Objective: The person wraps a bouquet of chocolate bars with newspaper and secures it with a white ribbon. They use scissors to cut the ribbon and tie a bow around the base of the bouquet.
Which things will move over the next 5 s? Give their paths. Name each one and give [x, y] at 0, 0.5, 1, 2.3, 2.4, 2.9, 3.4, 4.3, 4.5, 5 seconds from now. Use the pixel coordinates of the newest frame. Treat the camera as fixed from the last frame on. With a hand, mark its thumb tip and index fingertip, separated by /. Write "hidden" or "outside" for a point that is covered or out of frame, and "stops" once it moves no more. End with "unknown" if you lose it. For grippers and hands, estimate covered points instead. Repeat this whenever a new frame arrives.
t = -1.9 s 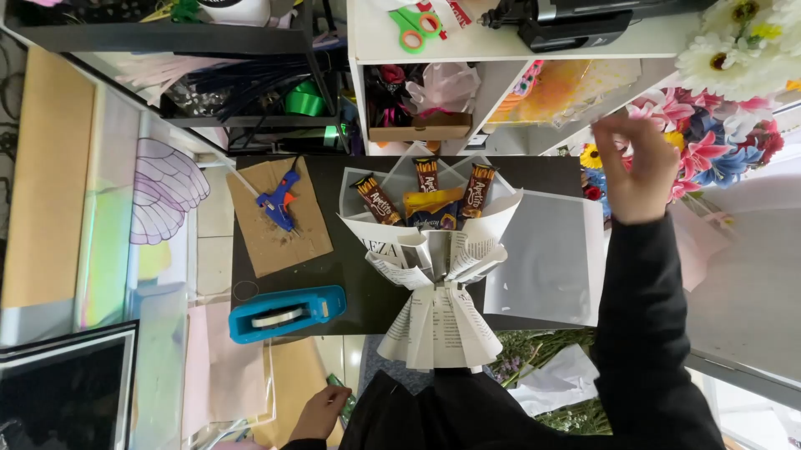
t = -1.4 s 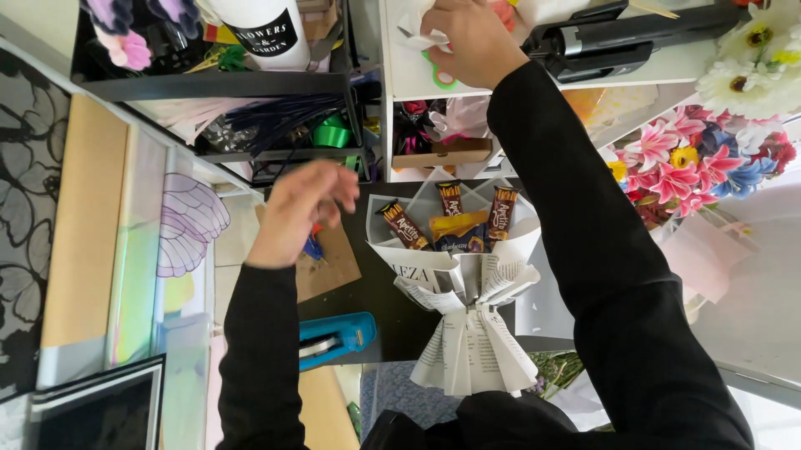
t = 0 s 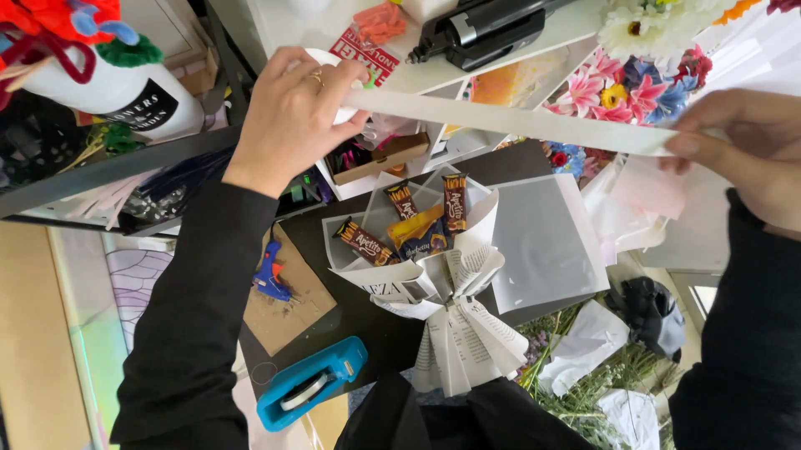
white ribbon spool: [328, 82] [558, 241] [529, 251] [533, 272] stops
white ribbon strand: [513, 121] [688, 271] [629, 292] [525, 301] stops
left hand: [362, 100]/[357, 77] [573, 248]/[576, 245] [551, 268]/[572, 254] [429, 307]/[430, 308] [429, 308]/[430, 309] [408, 334]/[409, 324] outside [311, 412]/[274, 395] [314, 412]/[276, 395] [504, 355]/[503, 352]
right hand: [673, 143]/[667, 138] [783, 302]/[772, 303] [690, 319]/[676, 294] [457, 309]/[448, 285] [453, 309]/[445, 287] [481, 306]/[478, 293] [386, 357]/[373, 359] [354, 364]/[363, 364] [370, 354]/[376, 356] [506, 356]/[501, 356]

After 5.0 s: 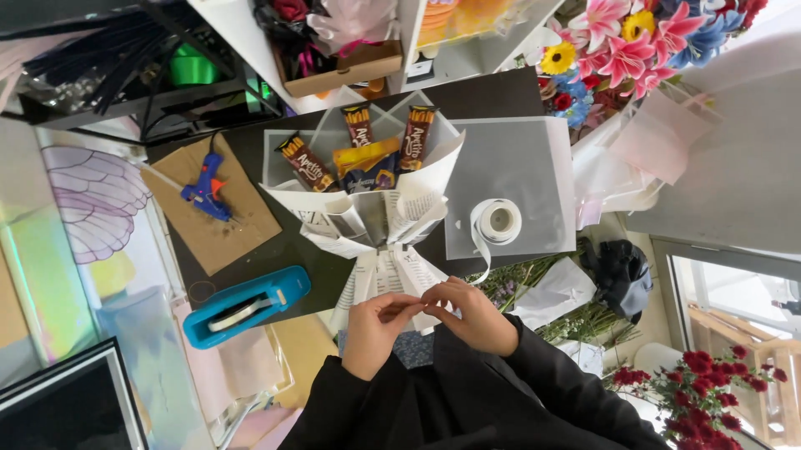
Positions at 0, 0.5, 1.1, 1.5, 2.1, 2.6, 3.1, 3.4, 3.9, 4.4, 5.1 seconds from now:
newspaper-wrapped chocolate bouquet: [376, 219] [384, 213] [379, 212] [380, 211] [382, 209] [380, 208] [377, 209] [380, 206] [373, 215] [359, 221] [357, 214]
left hand: [422, 307]/[422, 304] [428, 248]/[414, 241] [421, 245]/[405, 238] [417, 243]/[401, 237] [417, 243]/[402, 237] [410, 247]/[391, 234] [395, 247]/[381, 239] [393, 246]/[384, 237] [368, 294]/[366, 292] [353, 267]/[341, 263] [357, 244]/[365, 251]
right hand: [427, 308]/[422, 307] [436, 250]/[434, 237] [424, 244]/[425, 249] [424, 239]/[421, 243] [421, 240]/[425, 230] [414, 240]/[418, 235] [412, 241]/[414, 240] [412, 246]/[415, 242] [447, 262]/[438, 256] [399, 245]/[392, 244] [412, 246]/[400, 236]

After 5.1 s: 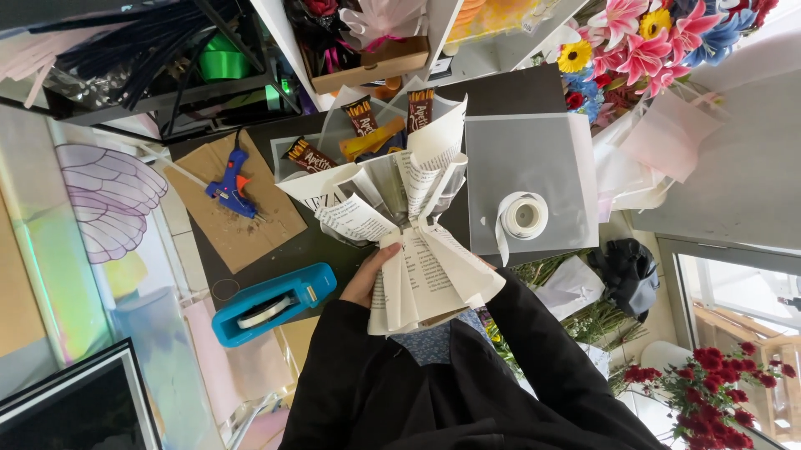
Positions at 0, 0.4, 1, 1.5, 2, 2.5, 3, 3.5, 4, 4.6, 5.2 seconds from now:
newspaper-wrapped chocolate bouquet: [398, 206] [402, 189] [452, 198] [454, 193] [441, 196] [407, 210] stops
white ribbon strand: [503, 245] [503, 245] [389, 238] [402, 249] [396, 259] [358, 257] [470, 247] [378, 249] [354, 257] [349, 241] [321, 259]
left hand: [406, 235]/[405, 244] [408, 201]/[418, 219] [425, 254]/[439, 259] [377, 248]/[385, 236] [370, 256]/[381, 243] [337, 259]/[349, 240] [416, 350]/[432, 333] [355, 252]/[370, 234] [327, 253]/[343, 234] [332, 231]/[354, 244] [259, 263]/[274, 281]
right hand: [450, 238]/[435, 229] [474, 246]/[462, 235] [527, 257]/[515, 244] [501, 242]/[492, 229] [510, 245]/[503, 233] [516, 249]/[506, 246] [516, 248]/[510, 248] [357, 312]/[349, 308] [318, 315]/[319, 311] [431, 286]/[417, 284] [484, 273]/[484, 271]

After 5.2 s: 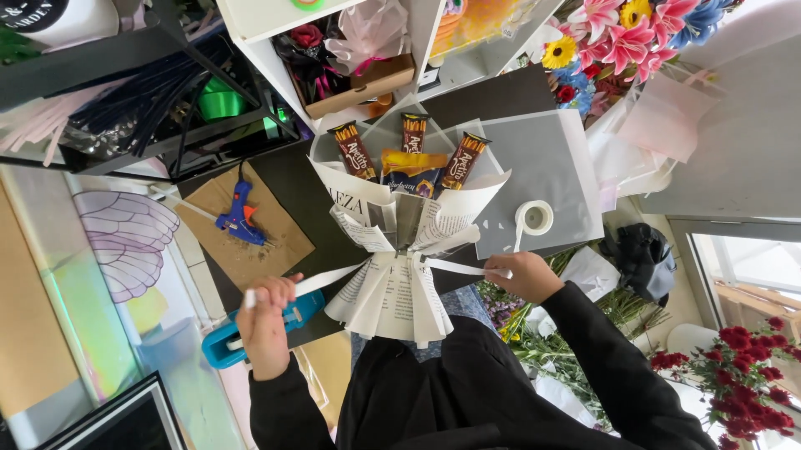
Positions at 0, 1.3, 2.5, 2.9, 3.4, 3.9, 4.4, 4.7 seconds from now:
white ribbon strand: [328, 278] [303, 249] [309, 250] [357, 261] [360, 252] [354, 264] [355, 256] [351, 255]
left hand: [263, 291]/[280, 307] [236, 220]/[254, 211] [253, 227]/[223, 200] [353, 263]/[349, 256] [354, 253]/[349, 248] [354, 272]/[353, 264] [348, 257]/[346, 259] [336, 253]/[335, 253]
right hand: [487, 276]/[487, 274] [453, 248]/[444, 251] [453, 265]/[447, 262] [443, 265]/[442, 261] [432, 257]/[436, 256] [444, 269]/[449, 255] [446, 258]/[447, 260] [451, 267]/[452, 260]

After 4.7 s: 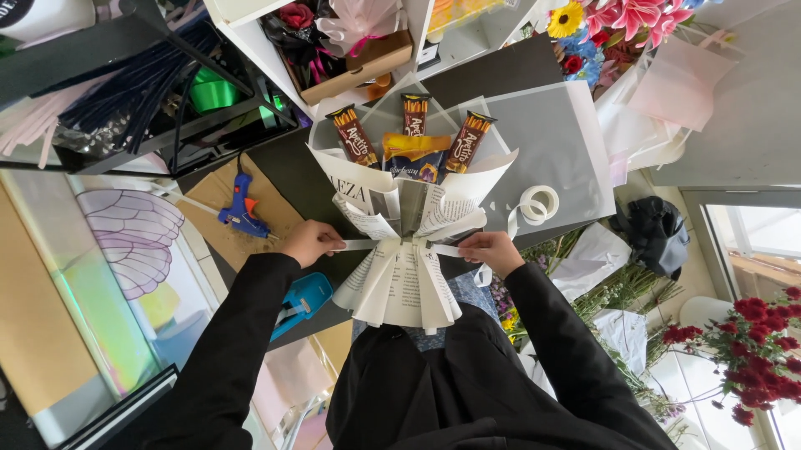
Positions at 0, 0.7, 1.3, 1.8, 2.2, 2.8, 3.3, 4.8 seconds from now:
white ribbon strand: [358, 245] [358, 241] [349, 236] [341, 230] [343, 237] [323, 235] [337, 228] [369, 245]
left hand: [343, 245]/[341, 244] [341, 244]/[344, 238] [330, 230]/[330, 240] [326, 223]/[308, 222] [318, 236]/[316, 232] [300, 239]/[300, 234] [325, 247]/[327, 226] [375, 251]/[369, 246]
right hand: [461, 253]/[461, 246] [454, 246]/[452, 243] [438, 246]/[441, 245] [435, 246]/[434, 253] [444, 250]/[444, 257] [460, 241]/[465, 237] [437, 256]/[435, 254] [437, 250]/[438, 252]

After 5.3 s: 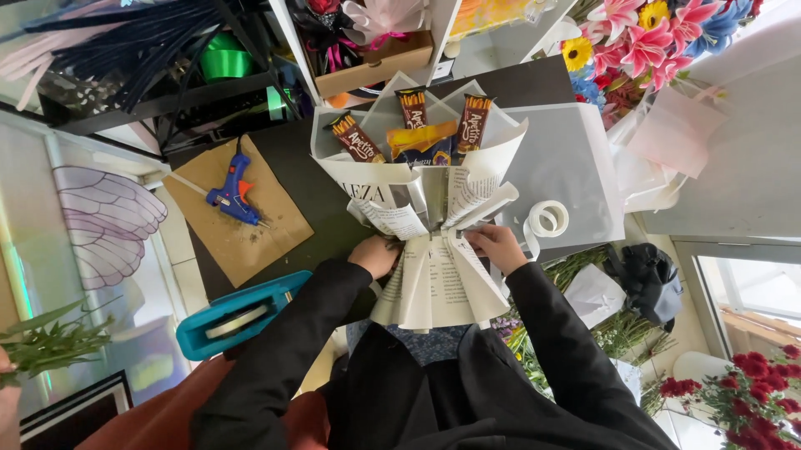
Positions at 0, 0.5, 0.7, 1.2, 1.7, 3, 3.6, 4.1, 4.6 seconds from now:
white ribbon strand: [461, 233] [387, 244] [386, 244] [385, 261] [383, 263] [479, 250] [488, 257] [486, 248] [492, 254]
left hand: [402, 245]/[399, 261] [378, 244]/[375, 249] [371, 244]/[369, 248] [362, 277]/[366, 283] [363, 270]/[380, 278] [430, 249]/[438, 243] [422, 246]/[431, 241] [429, 245]/[442, 230] [435, 239]/[445, 228]
right hand: [471, 235]/[467, 235] [478, 244]/[477, 236] [485, 241]/[484, 236] [494, 246]/[490, 240] [507, 237]/[490, 237] [545, 240]/[545, 236] [606, 221]/[601, 207] [584, 223]/[580, 216] [612, 228]/[629, 214]

